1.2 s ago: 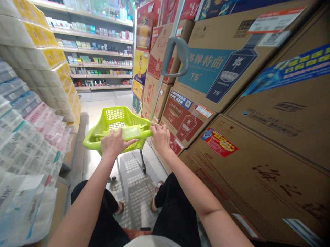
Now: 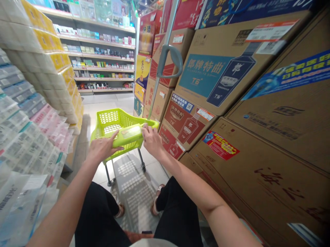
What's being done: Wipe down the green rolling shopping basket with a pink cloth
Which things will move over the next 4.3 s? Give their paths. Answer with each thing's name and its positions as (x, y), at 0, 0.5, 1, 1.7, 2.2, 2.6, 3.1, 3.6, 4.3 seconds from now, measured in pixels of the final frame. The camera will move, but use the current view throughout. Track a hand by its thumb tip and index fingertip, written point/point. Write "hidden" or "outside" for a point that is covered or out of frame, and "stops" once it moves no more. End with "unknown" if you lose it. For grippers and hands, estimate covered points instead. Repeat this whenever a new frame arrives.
pink cloth: (145, 129) (145, 127) (147, 125) (138, 132) (134, 134) (141, 129) (146, 125) (146, 120) (137, 124)
left hand: (124, 146)/(117, 131) (127, 146)/(121, 131) (130, 145)/(124, 131) (131, 145)/(123, 137) (131, 145)/(123, 138) (132, 145)/(124, 138) (133, 145)/(124, 139) (134, 147)/(123, 143) (137, 142)/(126, 144)
right hand: (146, 133)/(142, 129) (145, 132)/(142, 127) (147, 128)/(144, 125) (138, 135)/(134, 130) (135, 138)/(130, 132) (141, 132)/(138, 127) (145, 129)/(142, 126) (145, 123)/(143, 124) (138, 126)/(135, 126)

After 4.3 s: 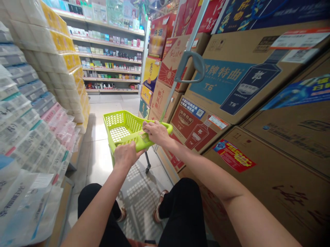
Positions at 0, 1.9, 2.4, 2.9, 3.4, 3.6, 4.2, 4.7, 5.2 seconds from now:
green rolling shopping basket: (129, 132) (129, 137) (132, 136) stops
pink cloth: (146, 128) (153, 125) (141, 136) (155, 125) (134, 146) (135, 147) (143, 143) (150, 140) (150, 146)
left hand: (146, 147)/(133, 148) (158, 167)/(144, 167) (160, 165)/(148, 165) (161, 165)/(148, 165) (159, 163)/(150, 161) (160, 164)/(150, 163) (164, 164)/(154, 162) (163, 163)/(152, 163) (163, 163)/(151, 164)
right hand: (146, 130)/(143, 130) (153, 133)/(150, 127) (144, 144)/(139, 139) (154, 134)/(150, 129) (139, 150)/(133, 149) (142, 151)/(135, 151) unknown

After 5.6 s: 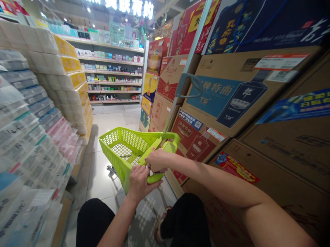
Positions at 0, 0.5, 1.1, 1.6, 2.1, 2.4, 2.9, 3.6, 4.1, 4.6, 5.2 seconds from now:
pink cloth: (150, 167) (153, 158) (156, 162) (158, 147) (158, 145) (155, 148) (154, 152) (160, 158) (162, 164) (163, 162) (169, 158)
left hand: (161, 179)/(150, 176) (162, 177)/(150, 179) (160, 176)/(151, 175) (164, 179)/(152, 179) (162, 179)/(151, 179) (163, 179)/(151, 179) (162, 179)/(151, 179) (163, 174)/(154, 176) (158, 171)/(150, 173) (157, 170)/(149, 172) (155, 169)/(148, 171)
right hand: (154, 168)/(153, 167) (160, 163)/(156, 160) (160, 166)/(157, 163) (165, 155)/(158, 151) (162, 146)/(160, 146) (159, 148)/(157, 150) (157, 158)/(152, 156) (161, 162)/(156, 153) (164, 163)/(154, 159) (165, 166)/(156, 159) (169, 165)/(162, 155)

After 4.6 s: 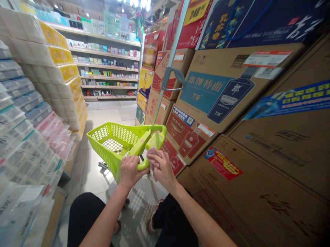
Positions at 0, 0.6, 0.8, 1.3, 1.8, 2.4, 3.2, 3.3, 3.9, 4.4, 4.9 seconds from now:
pink cloth: (153, 156) (159, 153) (154, 165) (158, 158) (158, 155) (154, 171) (151, 172) (158, 161) (161, 160) (162, 162) (161, 170)
left hand: (147, 165)/(139, 166) (146, 164)/(139, 165) (146, 164)/(138, 165) (145, 163)/(138, 165) (145, 163)/(137, 165) (145, 164)/(137, 165) (144, 164)/(135, 165) (145, 163)/(137, 164) (125, 162)/(124, 156) (133, 165)/(131, 159) (140, 165)/(137, 160)
right hand: (155, 160)/(146, 154) (159, 160)/(153, 150) (156, 164)/(148, 158) (157, 161)/(152, 155) (156, 160)/(152, 151) (155, 165)/(152, 160) (153, 166)/(152, 158) (156, 164)/(155, 155) (158, 165)/(157, 155) (161, 166)/(157, 158) (163, 170)/(154, 163)

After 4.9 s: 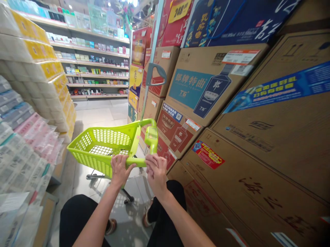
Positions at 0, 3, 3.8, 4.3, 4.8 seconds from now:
green rolling shopping basket: (109, 146) (114, 146) (117, 145) stops
pink cloth: (152, 165) (122, 172) (138, 151) (140, 153) (142, 155)
left hand: (132, 162)/(129, 157) (126, 176)/(121, 164) (129, 172)/(122, 164) (137, 171)/(129, 163) (140, 163)/(133, 158)
right hand: (154, 165)/(145, 159) (117, 197)/(115, 188) (136, 160)/(133, 160) (136, 162)/(139, 163) (146, 161)/(139, 158)

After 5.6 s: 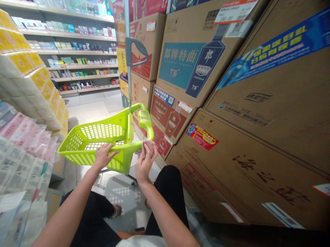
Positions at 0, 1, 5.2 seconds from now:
green rolling shopping basket: (104, 141) (104, 143) (93, 151)
left hand: (118, 149)/(114, 150) (123, 148)/(119, 149) (117, 156)/(112, 158)

